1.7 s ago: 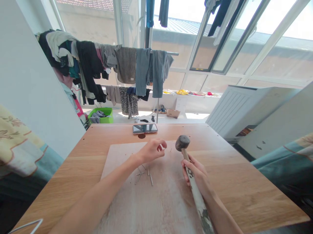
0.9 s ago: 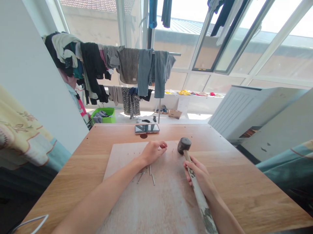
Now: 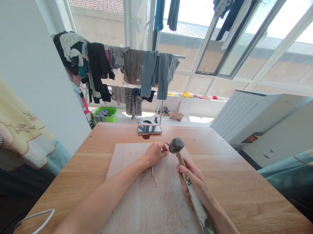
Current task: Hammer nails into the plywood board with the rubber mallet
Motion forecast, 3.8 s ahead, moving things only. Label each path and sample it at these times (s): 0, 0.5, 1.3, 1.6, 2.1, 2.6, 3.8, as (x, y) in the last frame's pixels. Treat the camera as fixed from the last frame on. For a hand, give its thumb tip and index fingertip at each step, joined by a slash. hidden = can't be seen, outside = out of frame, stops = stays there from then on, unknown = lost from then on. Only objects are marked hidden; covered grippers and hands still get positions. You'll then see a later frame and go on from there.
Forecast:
rubber mallet: (187, 179) (191, 178) (194, 180) (193, 180) (188, 176) (176, 178) (180, 176)
metal nail: (152, 172) (153, 172) (161, 148) (161, 151) stops
metal nail: (156, 181) (156, 181) (156, 181) (156, 181) (156, 181) (156, 181) (158, 150)
left hand: (167, 153)/(171, 147) (156, 168)/(161, 163) (161, 151)/(164, 148) (161, 153)/(164, 152) (161, 153)/(163, 149) (160, 153)/(165, 146) (157, 154)/(161, 150)
right hand: (180, 164)/(178, 168) (183, 163)/(181, 167) (187, 163)/(183, 161) (186, 163)/(182, 161) (181, 161)/(179, 166) (169, 164)/(166, 166) (174, 162)/(172, 164)

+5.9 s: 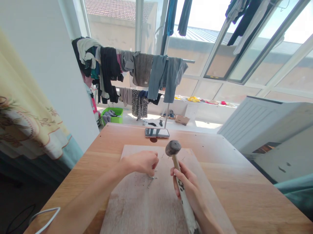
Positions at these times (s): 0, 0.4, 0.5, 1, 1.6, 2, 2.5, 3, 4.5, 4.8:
rubber mallet: (180, 182) (181, 182) (181, 182) (177, 184) (175, 185) (178, 183) (177, 183) (176, 182) (174, 180) (174, 181)
metal nail: (155, 172) (157, 151) (157, 153) (158, 154) (158, 156) (155, 156) (150, 157) stops
metal nail: (150, 175) (150, 175) (150, 175) (150, 175) (150, 175) (150, 176) (149, 156) (151, 154) (144, 157) (144, 157)
metal nail: hidden (150, 184) (150, 184) (150, 184) (150, 184) (150, 184) (150, 184) (150, 184) (164, 170) (157, 167)
left hand: (152, 172)/(152, 170) (156, 152)/(158, 151) (156, 154)/(158, 153) (157, 156)/(159, 153) (155, 157)/(157, 151) (146, 176)/(147, 174) (146, 157)/(147, 158) (149, 155)/(154, 155) (155, 184)/(158, 180) (152, 169)/(156, 169)
right hand: (174, 167)/(173, 172) (175, 167)/(173, 170) (176, 167)/(173, 170) (171, 168)/(168, 166) (168, 169)/(166, 174) (172, 166)/(169, 167) (172, 168)/(169, 172) (170, 168)/(168, 170) (168, 163)/(166, 166) (169, 163)/(167, 168)

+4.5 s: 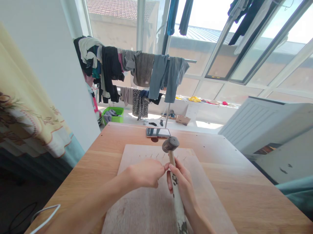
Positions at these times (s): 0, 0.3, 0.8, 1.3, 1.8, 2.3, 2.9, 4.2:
rubber mallet: (175, 180) (175, 180) (169, 181) (166, 182) (161, 183) (159, 183) (169, 180) (166, 180)
metal nail: (165, 170) (158, 167) (145, 155) (146, 155) (145, 154) (144, 155) hidden hidden
metal nail: (156, 178) (156, 178) (156, 178) (156, 178) (156, 178) (156, 178) (149, 181) (139, 155)
left hand: (156, 184)/(159, 180) (153, 168)/(157, 168) (145, 153)/(147, 154) (144, 155)/(147, 155) (146, 155)/(148, 151) (145, 155)/(147, 151) (146, 182)/(148, 182) (140, 155)/(142, 152)
right hand: (170, 163)/(168, 166) (171, 163)/(168, 167) (163, 164)/(162, 170) (160, 166)/(158, 171) (155, 168)/(152, 168) (153, 171)/(149, 164) (165, 163)/(162, 168) (161, 165)/(158, 170)

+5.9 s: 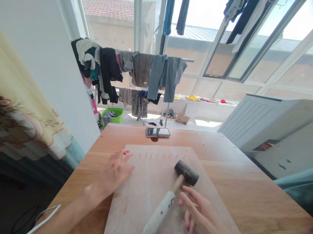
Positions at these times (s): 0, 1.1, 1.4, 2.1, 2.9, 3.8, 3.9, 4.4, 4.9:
plywood board: (166, 189) (240, 194) (216, 193) (183, 187) (181, 186) stops
metal nail: (164, 155) (164, 155) (164, 155) (164, 155) (164, 155) (176, 152) (175, 152) hidden hidden
left hand: (131, 166)/(133, 157) (217, 208)/(216, 197) (178, 199)/(183, 195) (142, 168)/(145, 163) (160, 152)/(161, 152) (172, 149)/(172, 148) (172, 150)/(172, 149) (157, 169)/(159, 160) (134, 224)/(141, 195)
right hand: (182, 193)/(179, 190) (295, 202)/(291, 202) (277, 213)/(269, 205) (206, 176)/(204, 166) (188, 153)/(185, 152) (175, 150)/(180, 154) (174, 150)/(177, 155) (194, 159)/(187, 159) (222, 192)/(218, 183)

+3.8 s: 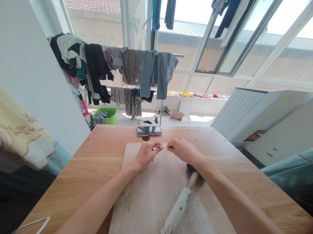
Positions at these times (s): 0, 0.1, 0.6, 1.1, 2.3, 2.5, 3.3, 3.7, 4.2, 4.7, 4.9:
rubber mallet: (187, 191) (187, 191) (187, 191) (187, 191) (187, 191) (187, 191) (212, 190) (212, 192) (214, 187) (196, 164) (194, 164)
metal nail: hidden hidden hidden hidden hidden hidden (181, 158) (184, 149) (181, 146) (179, 142) (179, 142)
left hand: (162, 149)/(162, 147) (162, 149)/(162, 148) (146, 171)/(148, 162) outside/(127, 202) (109, 218)/(114, 203) (140, 191)/(142, 189) (180, 162)/(179, 161) (184, 150)/(187, 148) (179, 147)/(182, 145) (178, 143)/(179, 142) (178, 144)/(179, 142)
right hand: (166, 149)/(171, 153) (165, 149)/(168, 154) (183, 158)/(176, 158) (213, 188)/(210, 179) unknown

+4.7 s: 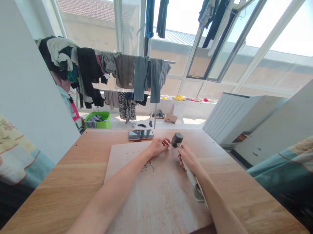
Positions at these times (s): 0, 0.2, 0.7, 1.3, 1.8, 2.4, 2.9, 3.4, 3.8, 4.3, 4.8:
rubber mallet: (186, 166) (184, 166) (186, 168) (189, 168) (188, 170) (185, 169) (185, 169) (184, 168) (184, 168) (181, 171) (181, 171)
metal nail: hidden hidden hidden hidden hidden (154, 154) (161, 149) (163, 145) stops
left hand: (168, 146)/(170, 144) (169, 147)/(170, 145) (169, 148)/(170, 146) (169, 147)/(170, 141) (169, 147)/(170, 141) (152, 156)/(152, 152) (159, 151)/(160, 149) (163, 146)/(164, 146) (161, 148)/(164, 144) stops
right hand: (174, 148)/(174, 148) (173, 148)/(174, 148) (176, 147)/(175, 148) (178, 148)/(175, 148) (176, 150)/(175, 152) (174, 151)/(174, 152) (173, 152)/(174, 151) (174, 150)/(173, 151) (177, 148)/(174, 148) (170, 152)/(170, 155) (170, 152)/(169, 155)

